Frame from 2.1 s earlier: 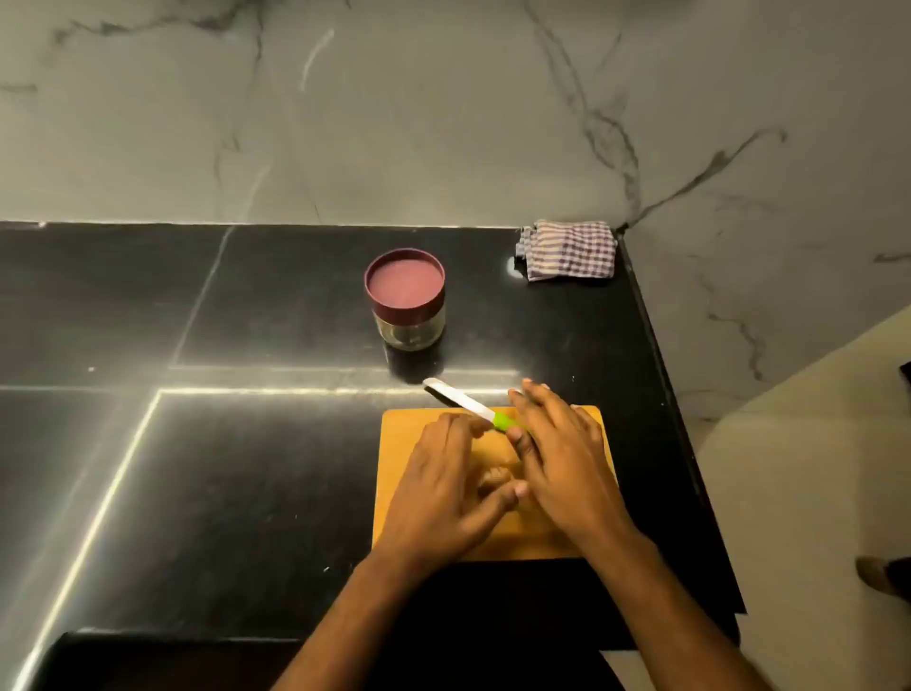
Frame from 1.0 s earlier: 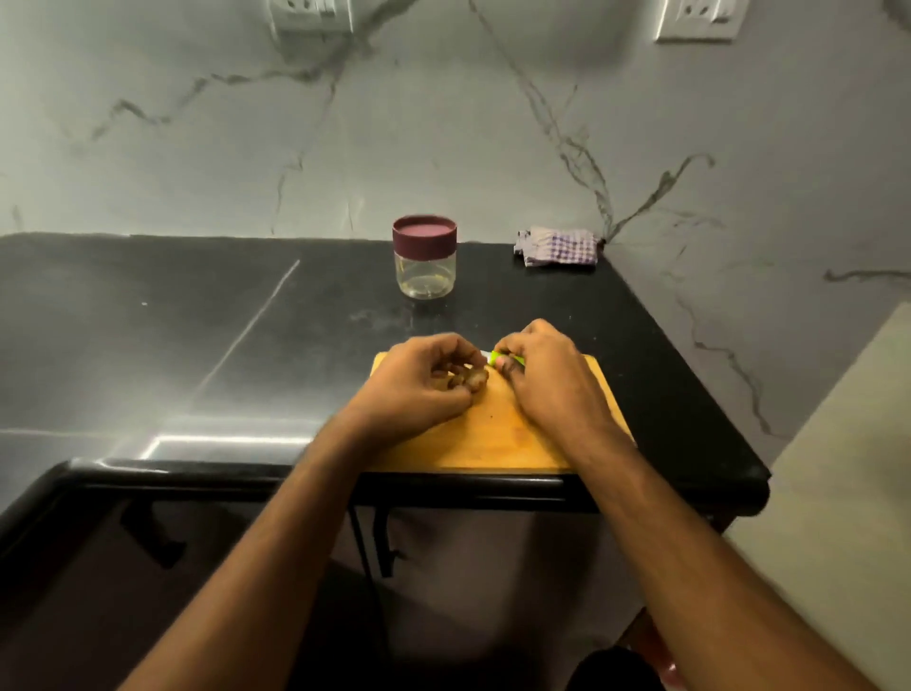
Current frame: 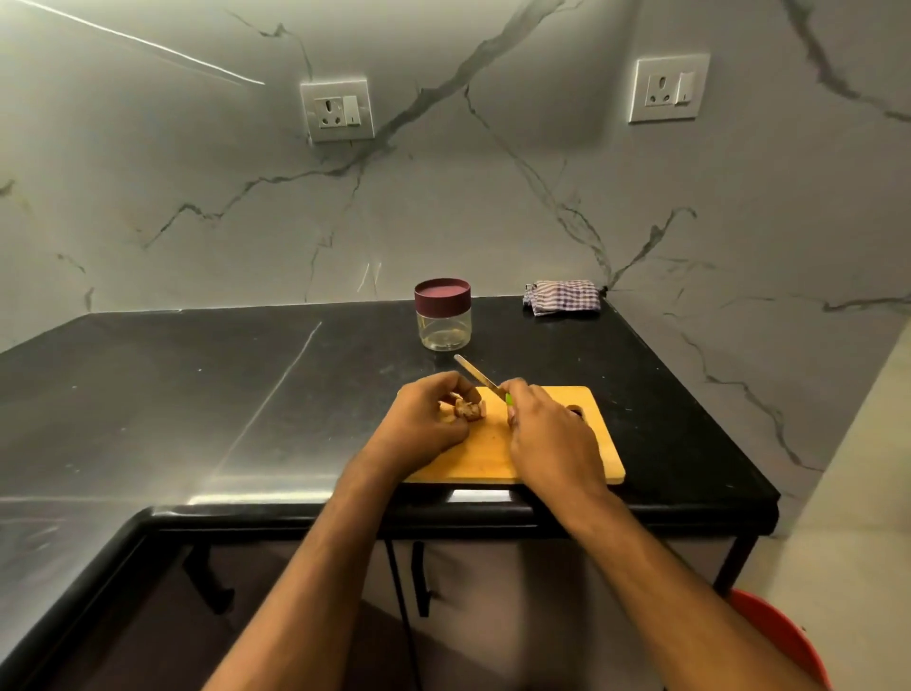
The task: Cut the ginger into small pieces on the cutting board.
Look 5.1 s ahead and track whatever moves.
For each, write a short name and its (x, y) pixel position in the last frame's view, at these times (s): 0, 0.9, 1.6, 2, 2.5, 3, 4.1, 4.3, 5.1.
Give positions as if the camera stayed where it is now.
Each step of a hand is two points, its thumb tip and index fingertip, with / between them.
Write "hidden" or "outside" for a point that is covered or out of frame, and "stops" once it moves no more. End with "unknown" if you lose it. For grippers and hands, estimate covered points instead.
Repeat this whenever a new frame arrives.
green-handled knife: (495, 388) (484, 418) (491, 415) (491, 420) (488, 422) (499, 413) (484, 418) (479, 414) (478, 413)
left hand: (470, 421)/(480, 402) (462, 407)/(459, 389) (461, 411)/(463, 390) (466, 412)/(453, 384) (465, 406)/(442, 361) (462, 408)/(456, 384) stops
right hand: (509, 406)/(502, 382) (490, 420)/(481, 403) (498, 418)/(491, 395) (498, 425)/(491, 403) (496, 431)/(490, 410) (506, 423)/(501, 403) (490, 424)/(481, 408) (484, 421)/(477, 407) (482, 438)/(483, 422)

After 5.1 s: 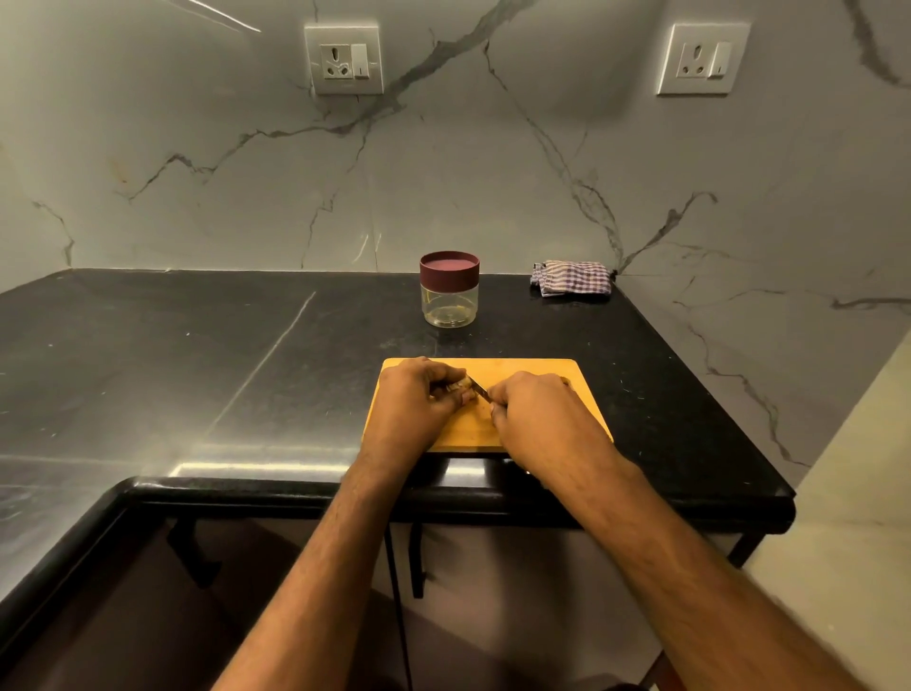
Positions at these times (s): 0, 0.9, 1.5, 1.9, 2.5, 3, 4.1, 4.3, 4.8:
green-handled knife: (485, 395) (494, 411) (505, 419) (543, 400) (516, 404) (505, 418) (527, 416) (516, 421) (532, 421)
left hand: (470, 391)/(463, 366) (472, 394)/(466, 370) (477, 394)/(471, 376) (477, 393)/(476, 373) (472, 392)/(472, 372) (478, 394)/(477, 363) (478, 398)/(475, 364) (473, 409)/(481, 379) (482, 408)/(477, 364)
right hand: (489, 421)/(490, 404) (504, 431)/(498, 417) (531, 436)/(517, 417) (556, 413)/(550, 404) (529, 414)/(516, 397) (514, 424)/(502, 404) (531, 425)/(523, 398) (525, 433)/(513, 405) (538, 431)/(525, 416)

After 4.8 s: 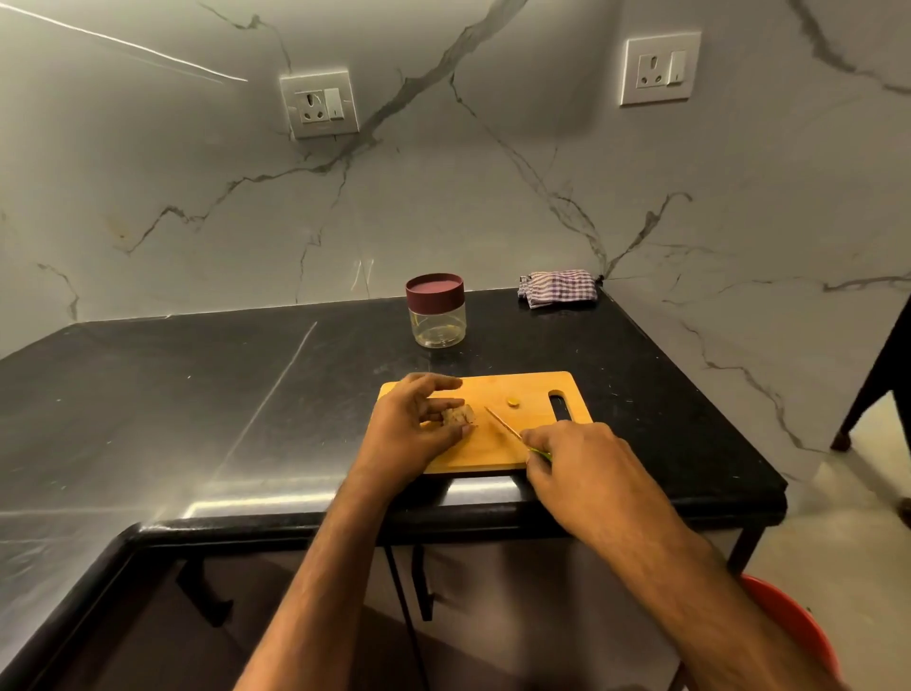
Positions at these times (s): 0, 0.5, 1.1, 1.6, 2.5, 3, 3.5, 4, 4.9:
green-handled knife: (517, 435) (494, 436) (487, 434) (478, 419) (486, 437) (500, 438) (488, 430) (468, 413) (485, 437)
left hand: (471, 426)/(463, 383) (465, 416)/(469, 395) (462, 419)/(463, 405) (459, 426)/(464, 417) (465, 422)/(464, 412) (472, 418)/(466, 396) (466, 420)/(462, 404) stops
right hand: (523, 444)/(511, 430) (504, 444)/(492, 430) (491, 445)/(482, 414) (491, 453)/(483, 430) (499, 477)/(488, 450) (523, 450)/(507, 443) (502, 443)/(490, 430) (478, 431)/(468, 417) (501, 459)/(488, 444)

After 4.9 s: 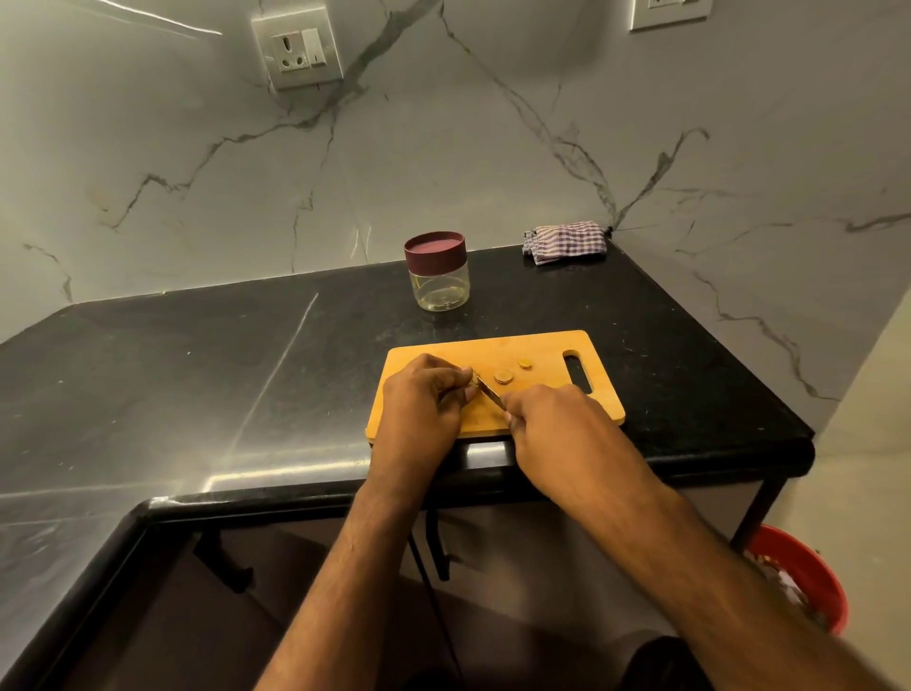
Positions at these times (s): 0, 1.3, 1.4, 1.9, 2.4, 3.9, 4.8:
right hand: (513, 421)/(498, 406) (513, 403)/(501, 393) (511, 406)/(499, 390) (508, 403)/(497, 389) (507, 413)/(494, 385) (515, 429)/(499, 403) (511, 411)/(498, 409)

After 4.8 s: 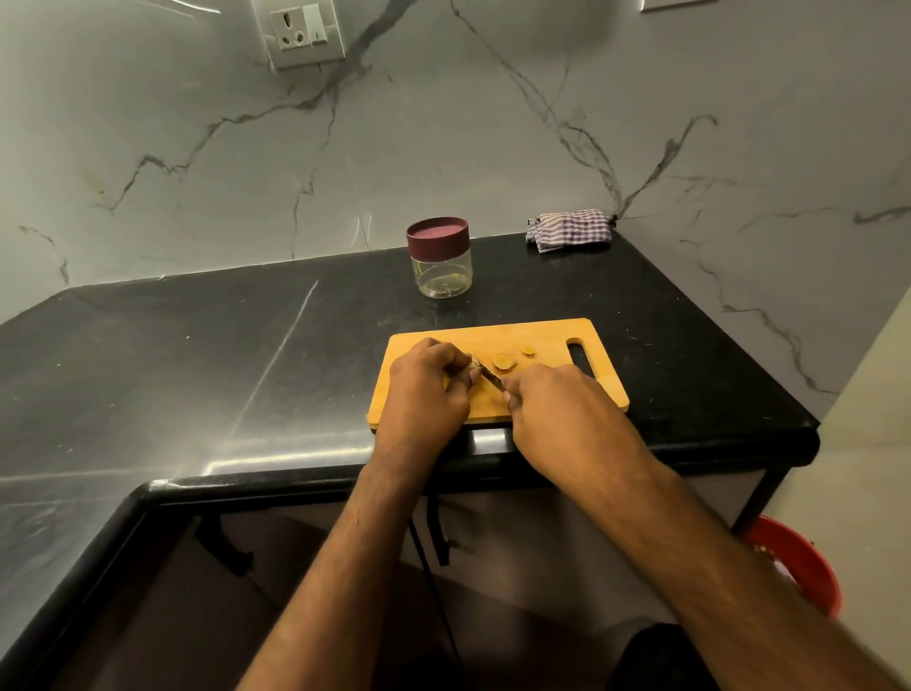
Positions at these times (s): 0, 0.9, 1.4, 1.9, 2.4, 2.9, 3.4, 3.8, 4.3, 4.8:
green-handled knife: (495, 380) (523, 403) (508, 381) (496, 379) (529, 374) (510, 379) (504, 381) (492, 370) (496, 378) (484, 368)
right hand: (514, 398)/(501, 396) (548, 422)/(529, 409) (522, 403)/(507, 384) (511, 403)/(498, 387) (545, 380)/(534, 380) (526, 390)/(514, 385) (523, 403)/(506, 385) (507, 420)/(500, 384) (511, 404)/(501, 393) (503, 414)/(494, 381)

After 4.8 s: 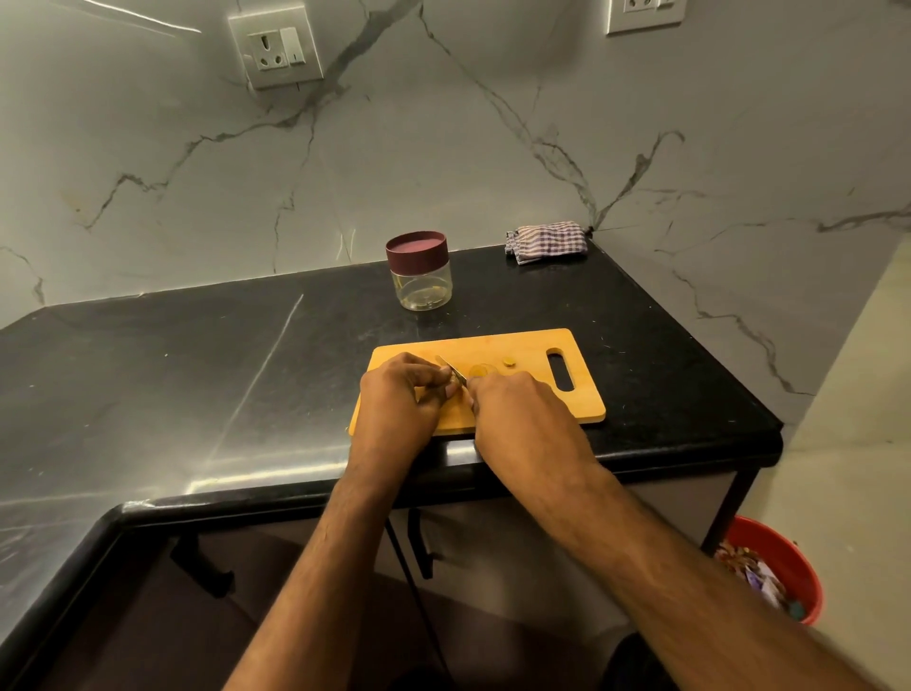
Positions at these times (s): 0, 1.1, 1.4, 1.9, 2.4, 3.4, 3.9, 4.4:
green-handled knife: (461, 379) (456, 372) (493, 405) (511, 381) (482, 404) (479, 388) (460, 370) (475, 392)
right hand: (480, 424)/(472, 392) (470, 414)/(469, 389) (517, 442)/(511, 431) (520, 408)/(513, 394) (489, 426)/(480, 417) (487, 417)/(476, 388) (468, 391)/(474, 385) (481, 408)/(484, 407)

